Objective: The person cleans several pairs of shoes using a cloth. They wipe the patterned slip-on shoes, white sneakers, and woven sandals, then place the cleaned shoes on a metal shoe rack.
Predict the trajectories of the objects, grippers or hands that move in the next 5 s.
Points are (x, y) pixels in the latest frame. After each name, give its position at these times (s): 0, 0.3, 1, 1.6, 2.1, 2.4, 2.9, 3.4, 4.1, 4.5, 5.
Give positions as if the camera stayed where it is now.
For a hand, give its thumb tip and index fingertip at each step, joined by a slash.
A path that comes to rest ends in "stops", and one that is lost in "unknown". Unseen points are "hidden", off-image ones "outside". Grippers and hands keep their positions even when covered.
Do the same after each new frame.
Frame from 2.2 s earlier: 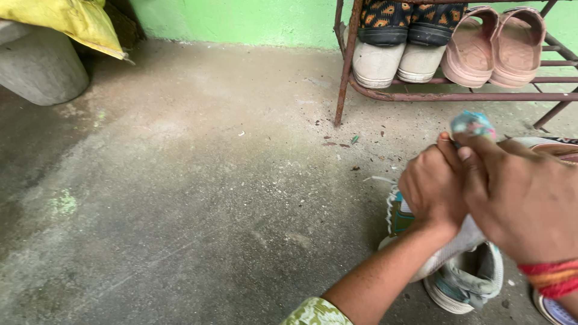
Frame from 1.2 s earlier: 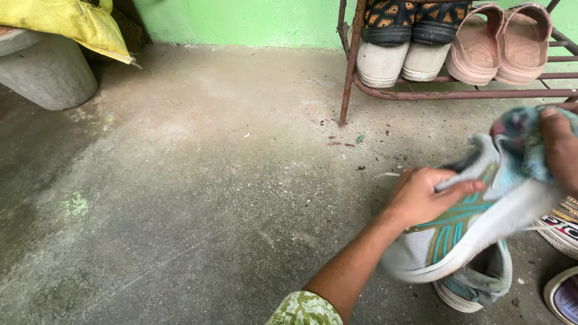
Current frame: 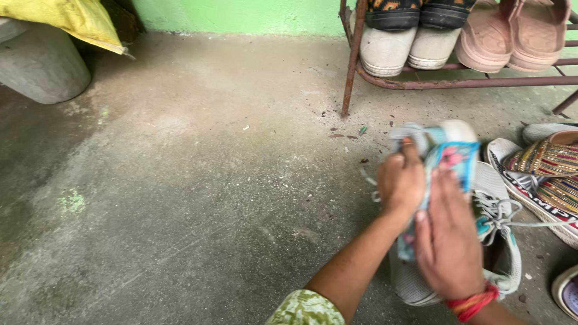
grey and teal sneaker: (423, 212) (435, 228) (385, 219) (383, 214) (385, 214) (384, 211) (378, 198) (385, 203) (381, 207) stops
blue floral cloth: (449, 167) (447, 151) (406, 221) (404, 205) (403, 192) (403, 233) (464, 201) (460, 194) (429, 173) (428, 178) (442, 199)
left hand: (407, 138)/(422, 173) (427, 132)/(438, 175) (388, 150)/(388, 166) (402, 175)/(394, 178) (399, 179)/(390, 181) (401, 179)/(390, 180) (373, 140)/(366, 174) (372, 189)/(388, 201) (414, 216)/(414, 212) (415, 219)/(416, 215) (420, 226)/(422, 224)
right hand: (420, 212)/(435, 172) (460, 142)/(458, 111) (405, 250)/(404, 210) (409, 220)/(425, 186) (405, 203)/(408, 177) (406, 250)/(415, 222) (466, 196)/(478, 180) (471, 191)/(475, 182) (429, 193)/(436, 168) (437, 190)/(439, 166) (440, 206)/(440, 193)

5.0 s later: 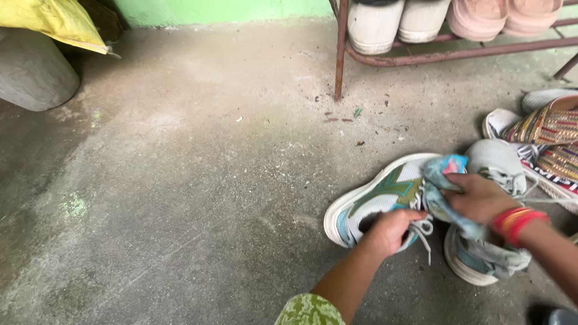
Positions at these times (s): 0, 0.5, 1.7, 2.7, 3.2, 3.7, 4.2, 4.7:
grey and teal sneaker: (387, 199) (385, 208) (385, 204) (396, 196) (411, 182) (418, 184) stops
blue floral cloth: (445, 185) (425, 163) (439, 155) (463, 192) (460, 185) (530, 200) (533, 258) (534, 259)
left hand: (424, 214)/(427, 212) (427, 222)/(426, 216) (427, 218)/(427, 214) (449, 202)/(422, 216) (438, 177)/(421, 194) (476, 242)/(451, 230) (422, 246)/(425, 243) (417, 241)/(431, 235)
right hand: (444, 193)/(444, 179) (426, 190)/(429, 164) (440, 196)/(449, 162) (456, 190)/(463, 179) (454, 188)/(459, 183) (527, 204)/(527, 201) (496, 219)/(513, 208) (513, 235)/(504, 218)

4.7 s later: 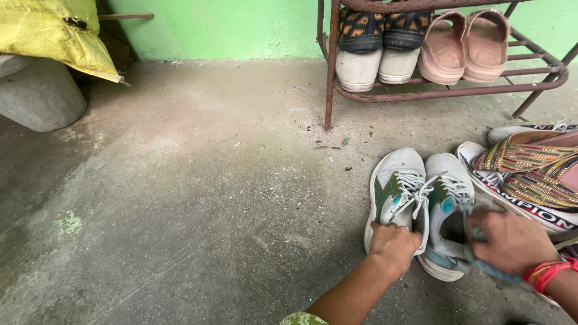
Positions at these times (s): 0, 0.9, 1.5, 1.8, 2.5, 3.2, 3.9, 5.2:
grey and teal sneaker: (397, 200) (397, 201) (412, 183) (446, 144) outside outside outside outside
grey and teal sneaker: (446, 215) (450, 215) (484, 187) (574, 133) outside outside outside outside
blue floral cloth: (483, 253) (459, 302) (459, 302) hidden hidden hidden hidden hidden
left hand: (399, 254)/(410, 249) (397, 260)/(409, 248) (431, 213)/(437, 212) (478, 175)/(485, 169) outside outside outside outside
right hand: (480, 246)/(472, 231) (444, 271)/(457, 242) (479, 218)/(481, 194) (530, 184)/(534, 152) outside outside outside outside

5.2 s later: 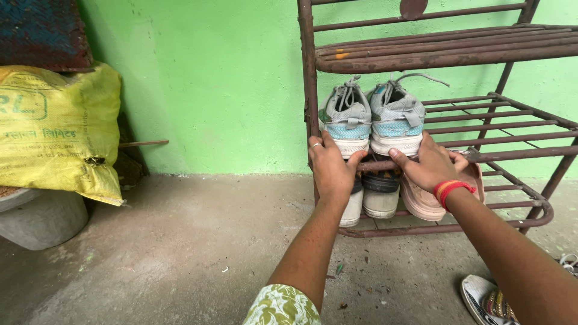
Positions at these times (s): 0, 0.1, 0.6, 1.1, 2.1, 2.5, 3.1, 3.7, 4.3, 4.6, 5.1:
grey and teal sneaker: (396, 119) (395, 119) (397, 120) (398, 134) stops
pink woven sandal: (499, 305) (499, 305) (499, 305) (499, 305) (499, 305) (499, 305) (499, 305) outside outside outside (373, 323)
left hand: (365, 153)/(322, 132) (365, 154)/(321, 133) (367, 157)/(320, 134) (364, 169)/(331, 139) outside outside outside outside outside outside (364, 311)/(367, 308)
right hand: (390, 151)/(415, 134) (389, 152)/(415, 136) (395, 155)/(428, 134) (401, 171)/(428, 141) outside outside outside outside outside outside outside

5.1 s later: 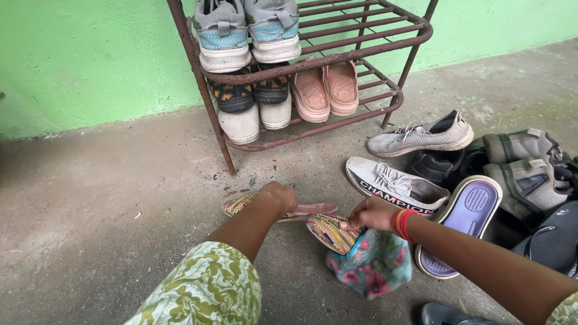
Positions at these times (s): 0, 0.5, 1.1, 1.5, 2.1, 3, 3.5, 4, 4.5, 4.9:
blue floral cloth: (372, 262) (393, 271) (358, 249) (378, 254) (357, 288) (373, 282) (373, 235) (348, 221) (345, 223) (342, 234)
pink woven sandal: (280, 209) (287, 226) (313, 251) (303, 252) (301, 252) (303, 242) (308, 257) (313, 244) stops
pink woven sandal: (336, 232) (350, 243) (341, 216) (334, 245) stops
left hand: (283, 210)/(285, 207) (273, 223)/(275, 224) (301, 244)/(297, 240) (281, 245)/(287, 244) (306, 250)/(309, 248) (296, 265)/(316, 238) (312, 243)/(316, 227) (328, 244)/(341, 213) (326, 273)/(337, 221) (335, 268)/(342, 220)
right hand: (341, 227)/(348, 227) (354, 228)/(355, 241) (349, 206)/(347, 216) (369, 207)/(378, 219) (360, 302)/(347, 283) (353, 269)/(349, 265) (369, 226)/(368, 217) (347, 264)/(342, 239) (339, 256)/(338, 227) (340, 268)/(340, 243)

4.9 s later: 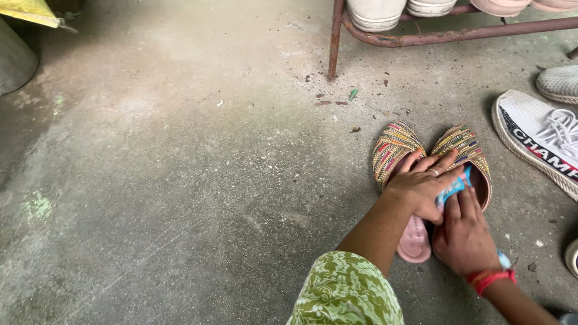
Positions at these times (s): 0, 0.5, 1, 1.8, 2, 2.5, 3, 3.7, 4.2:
blue floral cloth: (455, 185) (458, 186) (457, 185) (459, 215) (455, 215) (461, 240) (470, 279) (515, 302) (453, 205)
left hand: (434, 222)/(463, 168) (440, 196)/(462, 169) (438, 202)/(452, 177) (440, 238)/(433, 221) (437, 241)/(425, 220) (418, 249)/(438, 194) (417, 248)/(440, 192) (420, 251)/(440, 194) (433, 247)/(437, 189)
right hand: (439, 224)/(449, 196) (436, 227)/(446, 193) (445, 218)/(455, 188) (452, 229)/(457, 208) (443, 231)/(455, 213) (446, 235)/(454, 208) (433, 255)/(436, 236) (463, 277)/(469, 271) (432, 251)/(443, 208)

